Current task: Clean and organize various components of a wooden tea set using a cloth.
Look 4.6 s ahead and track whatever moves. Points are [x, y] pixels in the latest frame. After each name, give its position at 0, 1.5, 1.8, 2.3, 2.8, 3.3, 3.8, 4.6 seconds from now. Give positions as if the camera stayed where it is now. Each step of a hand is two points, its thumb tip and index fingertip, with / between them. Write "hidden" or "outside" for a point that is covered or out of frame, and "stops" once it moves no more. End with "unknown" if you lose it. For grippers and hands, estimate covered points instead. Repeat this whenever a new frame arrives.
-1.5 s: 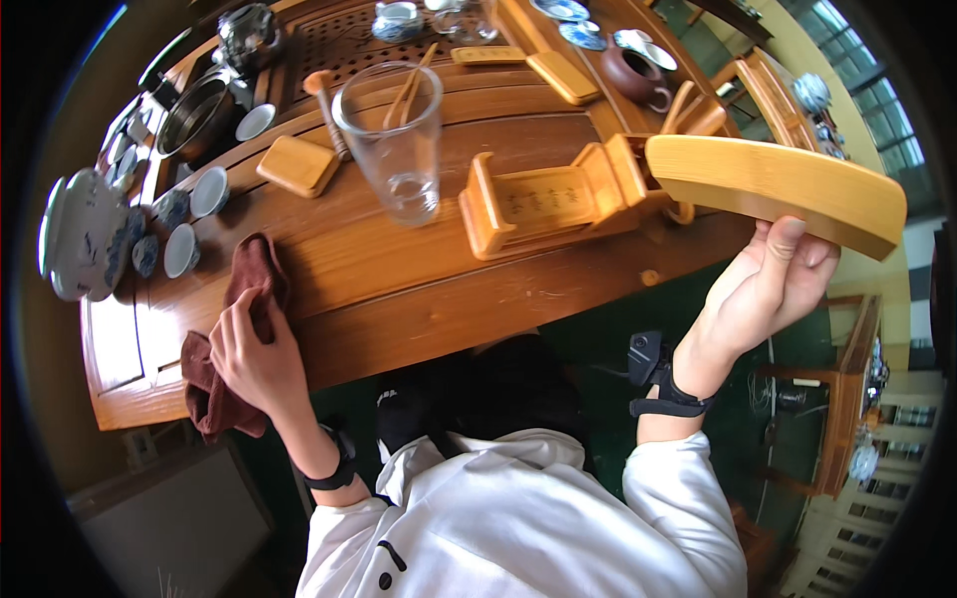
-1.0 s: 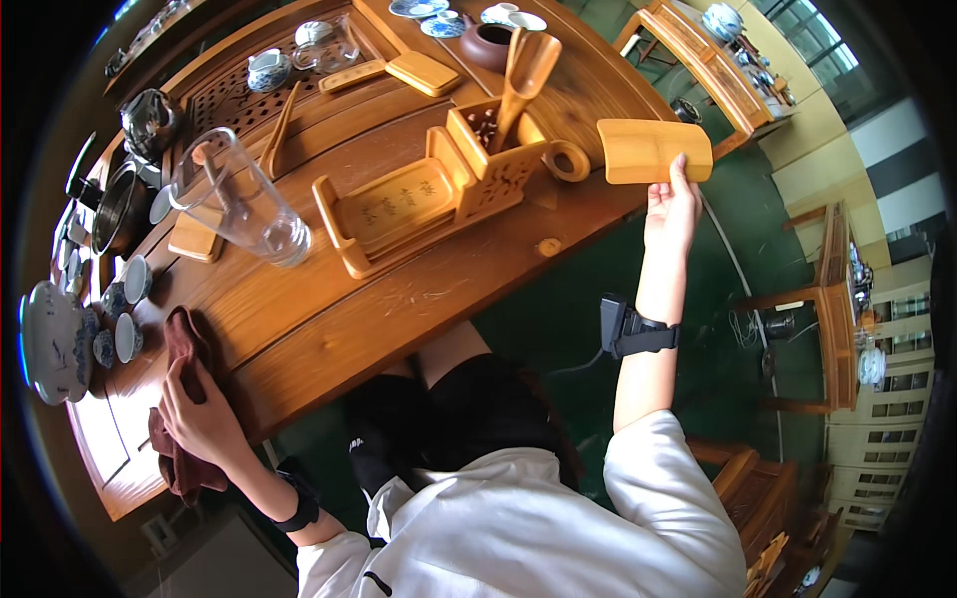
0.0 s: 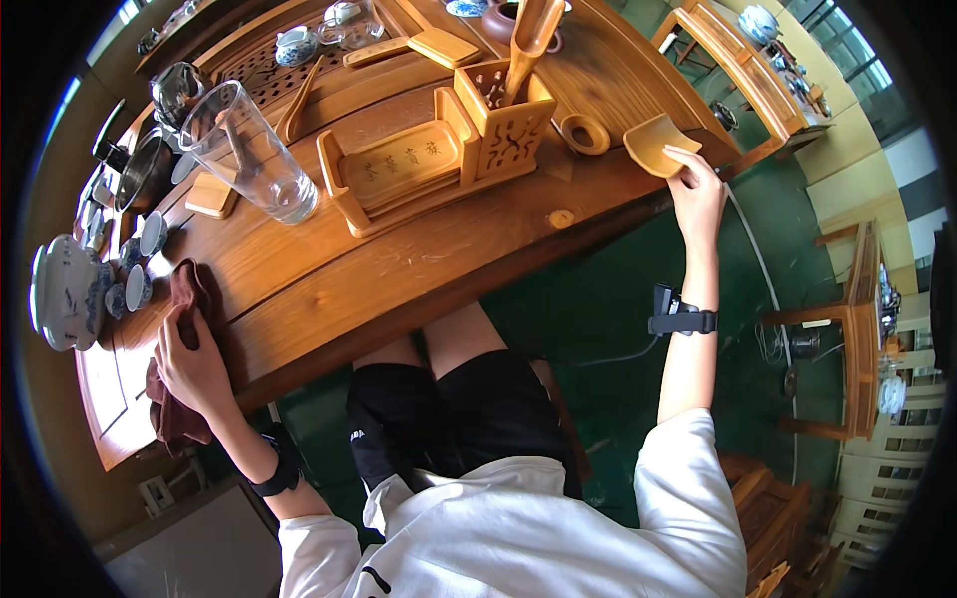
rectangular bamboo coaster: [212, 194] [212, 194] [212, 194] [212, 194] [223, 199] [213, 209] [197, 233] [155, 388]
left hand: [193, 313]/[180, 309] [251, 300]/[226, 247] [231, 236]/[227, 213] [224, 205]/[245, 155] [217, 207]/[243, 155] [211, 228]/[229, 159] [207, 231]/[204, 209] [165, 386]/[159, 381]
right hand: [671, 168]/[669, 147] [707, 212]/[682, 205] [570, 243]/[549, 253] [472, 250]/[452, 248] [467, 267]/[444, 258] [471, 270]/[449, 262] [474, 273]/[451, 260] [311, 404]/[221, 364]

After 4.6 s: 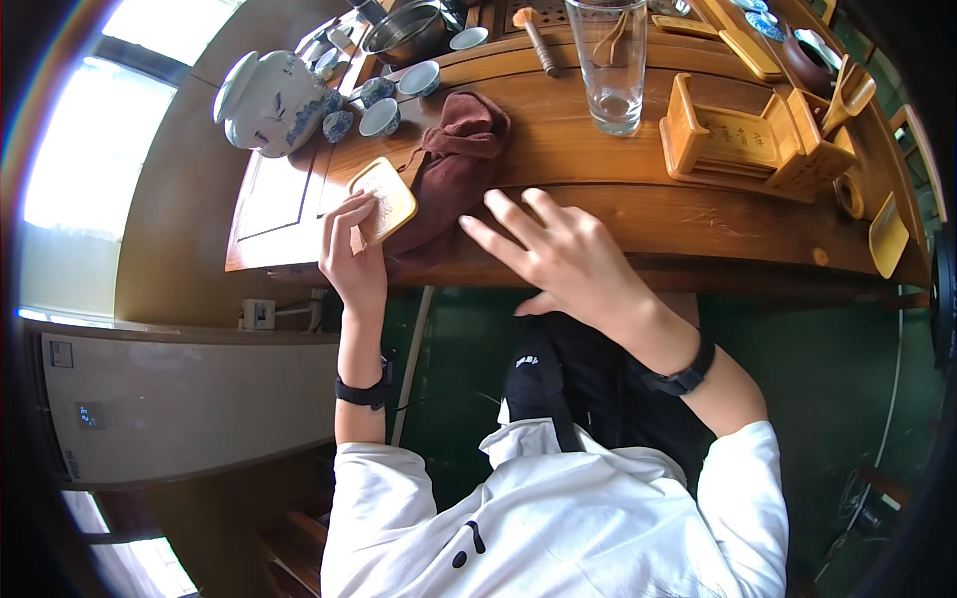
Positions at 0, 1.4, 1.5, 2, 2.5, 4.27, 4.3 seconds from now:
reddish-brown cloth: [446, 167] [712, 249] [708, 249] [714, 217] [687, 207] [677, 187] [671, 186]
rectangular bamboo coaster: [381, 200] [572, 216] [579, 216] [592, 207] [593, 198] [592, 202] [586, 202]
left hand: [372, 212]/[371, 203] [560, 239]/[574, 215] [574, 240]/[582, 214] [590, 245]/[606, 209] [596, 249]/[600, 168] [585, 260]/[562, 173] [584, 261]/[562, 172]
right hand: [527, 303]/[470, 216] [708, 286]/[728, 260] [706, 285]/[729, 258] [715, 248]/[744, 227] [695, 247]/[661, 197] [641, 255]/[616, 207] [629, 253]/[608, 205]

